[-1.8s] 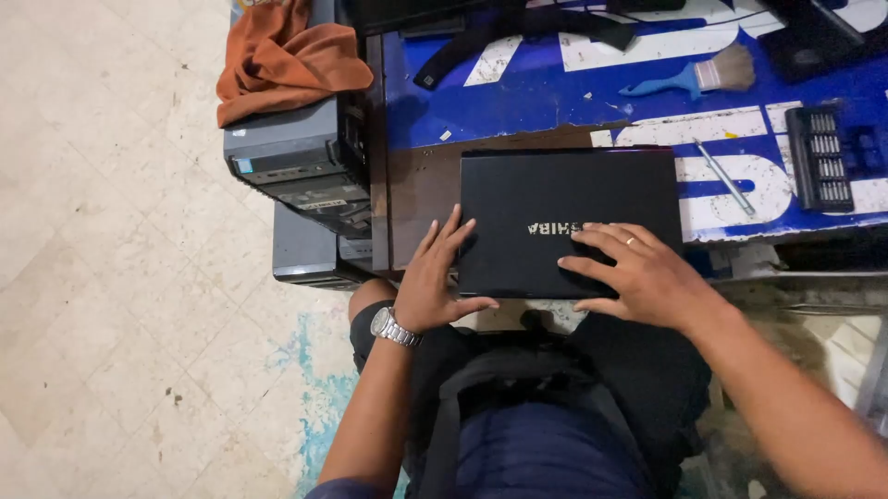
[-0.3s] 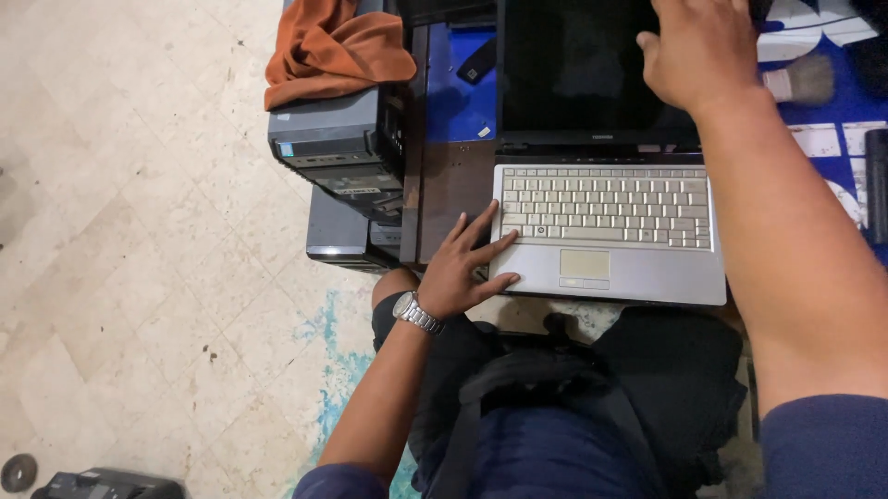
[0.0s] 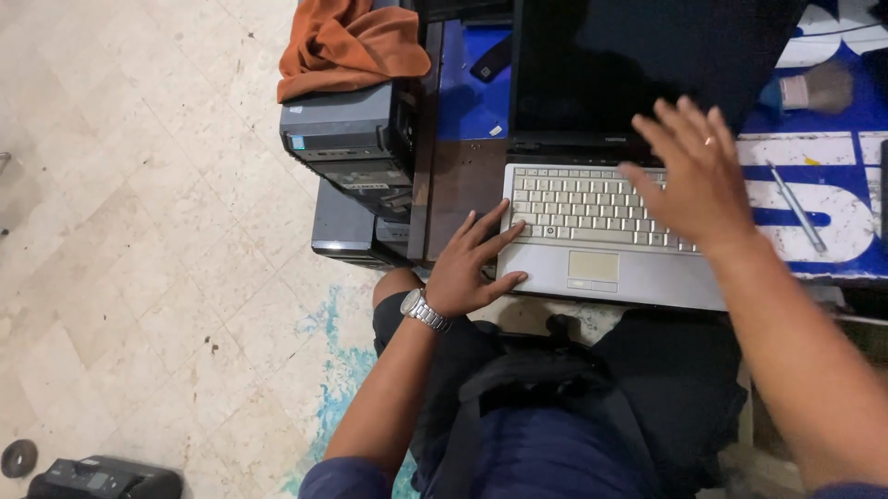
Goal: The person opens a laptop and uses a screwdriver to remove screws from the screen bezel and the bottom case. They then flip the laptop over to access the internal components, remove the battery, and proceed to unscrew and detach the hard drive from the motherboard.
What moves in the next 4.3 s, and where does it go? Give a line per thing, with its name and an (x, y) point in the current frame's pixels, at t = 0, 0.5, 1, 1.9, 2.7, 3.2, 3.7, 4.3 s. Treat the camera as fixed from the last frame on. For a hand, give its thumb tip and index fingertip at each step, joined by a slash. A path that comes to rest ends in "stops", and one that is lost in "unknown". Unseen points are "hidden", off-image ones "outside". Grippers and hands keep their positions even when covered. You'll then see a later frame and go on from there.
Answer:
silver precision screwdriver: (796, 208) (796, 208) (796, 208) (735, 155) (672, 215) stops
left hand: (524, 276)/(523, 222) (593, 229)/(569, 162) (595, 230)/(571, 165) (587, 233)/(563, 168) (475, 155)/(475, 136) (474, 147)/(472, 141) (498, 135)/(499, 138) (494, 185)/(484, 171)
right hand: (623, 167)/(636, 115) (620, 215)/(638, 162) (620, 229)/(637, 173) (737, 193)/(735, 173) (688, 216)/(666, 220) (689, 217)/(668, 224) (692, 213)/(676, 224) (697, 213)/(682, 225)

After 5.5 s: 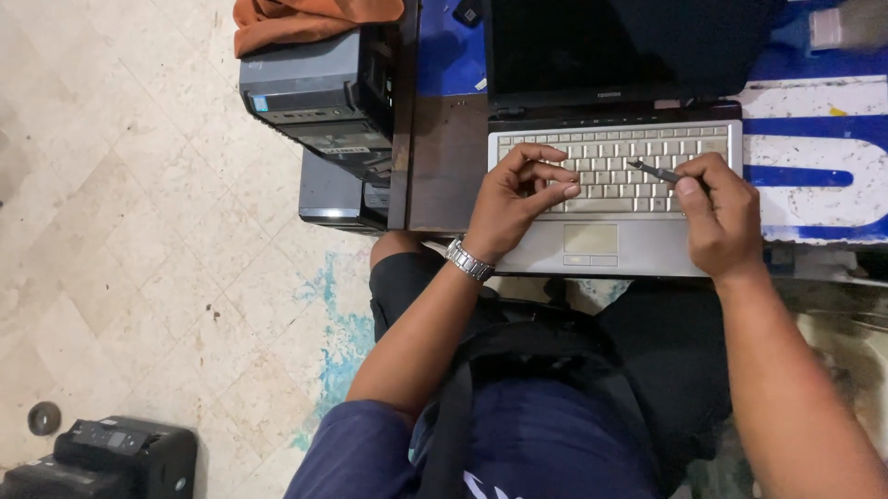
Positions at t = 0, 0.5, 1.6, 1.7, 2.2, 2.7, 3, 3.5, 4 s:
silver precision screwdriver: (662, 173) (661, 174) (663, 173) (661, 166) (640, 173) (633, 174) (626, 177) (630, 168) (653, 150)
left hand: (574, 191)/(562, 161) (521, 162)/(516, 152) (467, 94)/(464, 92) (490, 99)/(487, 95) (580, 149)/(576, 139) (583, 172)/(578, 162) (572, 166)/(572, 159) (582, 164)/(585, 155) (608, 140)/(602, 137)
right hand: (686, 183)/(678, 185) (684, 184)/(676, 188) (686, 183)/(678, 189) (684, 180)/(679, 181) (646, 181)/(648, 169) (655, 179)/(642, 166) (657, 186)/(643, 163) (669, 181)/(659, 158) (687, 161)/(669, 138)

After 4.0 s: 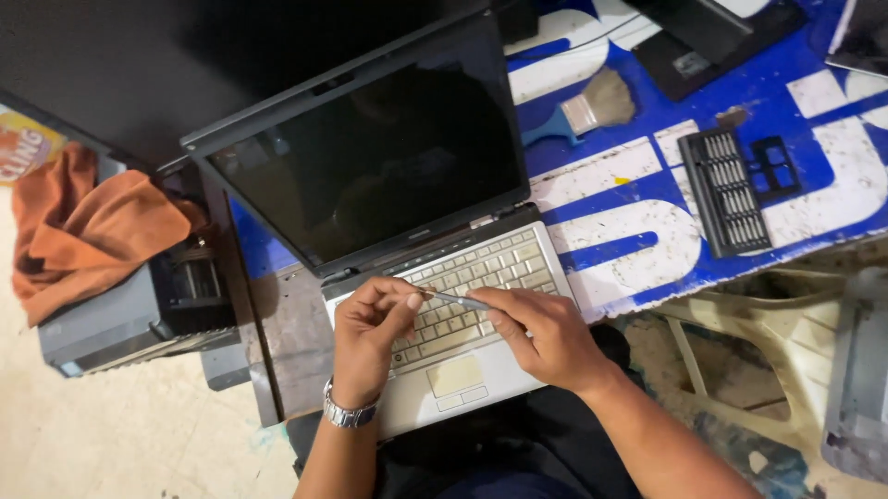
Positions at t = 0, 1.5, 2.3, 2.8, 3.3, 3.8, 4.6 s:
silver precision screwdriver: (461, 299) (548, 101) (523, 45) (511, 21) (508, 15) (508, 14) (522, 26)
left hand: (419, 298)/(414, 295) (456, 49)/outside (466, 19)/(469, 22) (468, 17)/(477, 8) (474, 19)/(481, 5) (471, 20)/(478, 19) (466, 21)/(472, 10)
right hand: (488, 310)/(465, 289) (570, 114)/(556, 82) (519, 77)/(541, 15) (546, 39)/outside (521, 0)/(579, 9) outside/(552, 13) (547, 41)/(527, 5)

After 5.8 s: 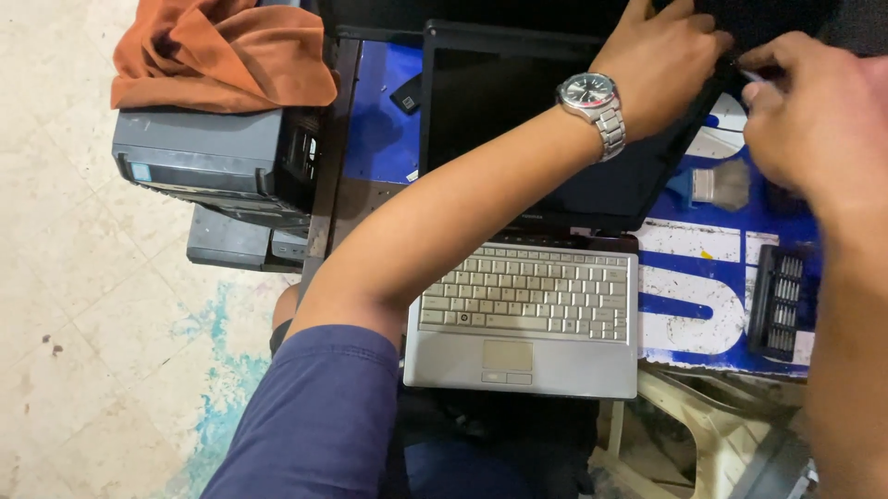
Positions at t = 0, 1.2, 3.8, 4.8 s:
black Toshiba laptop with silver keyboard: (530, 225) (532, 249) (545, 313) (529, 328)
silver precision screwdriver: (751, 75) (622, 303) hidden (703, 314)
left hand: (695, 60)/(715, 60) (496, 364)/(485, 281) (470, 406)/(472, 354) (386, 354)/(431, 350)
right hand: (751, 85)/(748, 63) (616, 318)/(625, 291) (659, 359)/(659, 339) (616, 399)/(602, 381)

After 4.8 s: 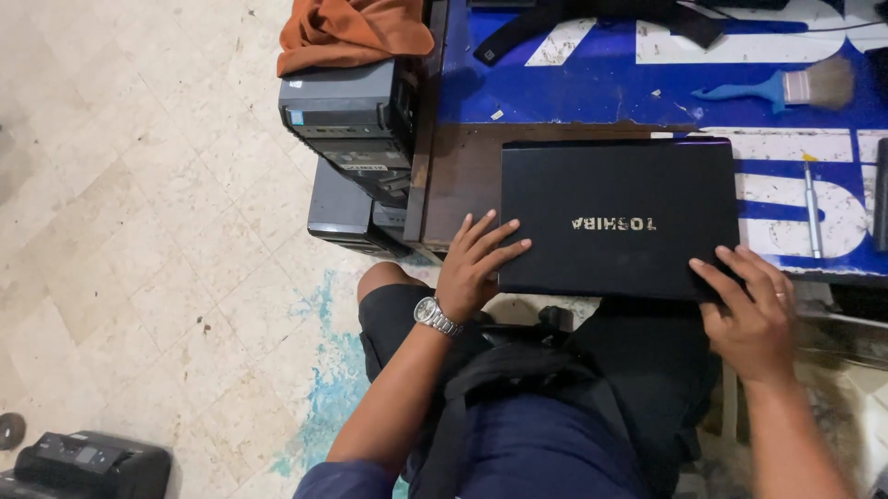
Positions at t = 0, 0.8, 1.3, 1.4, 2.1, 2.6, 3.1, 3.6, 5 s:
black Toshiba laptop with silver keyboard: (617, 218) (663, 154) (635, 101) (633, 121) (609, 188) (606, 190) (591, 179) stops
silver precision screwdriver: (813, 211) (813, 211) (813, 211) (813, 211) (813, 211) (813, 211) (813, 211) (813, 211) (778, 229)
left hand: (484, 260)/(526, 242) (518, 168)/(501, 120) (504, 110)/(477, 68) (511, 118)/(486, 78) (564, 162)/(534, 117) (638, 287)/(685, 222) (666, 240)/(695, 208) (673, 223)/(692, 204) (660, 245)/(690, 205)
right hand: (718, 293)/(699, 267) (781, 160)/(859, 104) (752, 67)/(798, 13) (746, 84)/(776, 39) (712, 162)/(737, 138) (682, 282)/(727, 201) (661, 273)/(706, 214) (653, 275)/(692, 214) (823, 190)/(808, 186)

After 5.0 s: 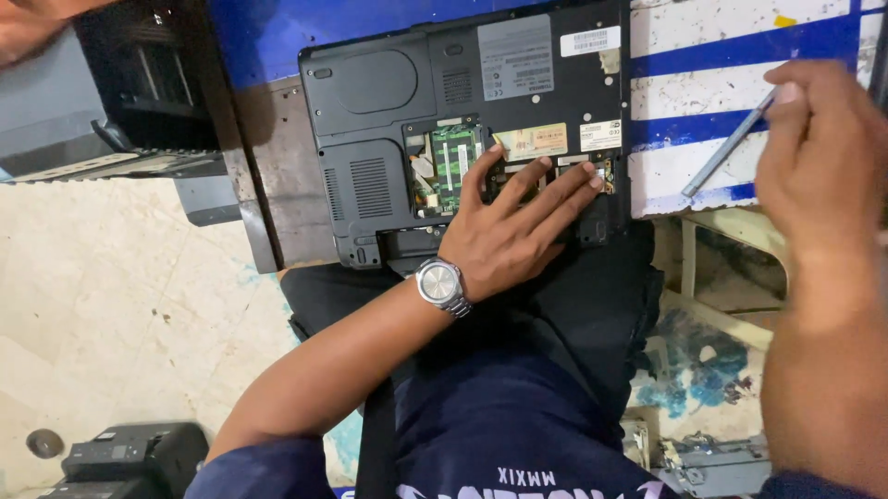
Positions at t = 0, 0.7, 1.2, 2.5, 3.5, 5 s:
silver precision screwdriver: (731, 143) (736, 140) (715, 207) (721, 184) (703, 210) (723, 184)
left hand: (572, 222)/(599, 178) (570, 210)/(594, 177) (579, 202)/(598, 168) (566, 203)/(600, 175) (564, 200)/(599, 173) (577, 220)/(607, 173)
right hand: (795, 90)/(775, 80) (755, 107)/(756, 100) (637, 173)/(663, 162) (646, 158)/(679, 159) (633, 166)/(637, 165) (637, 161)/(672, 156)

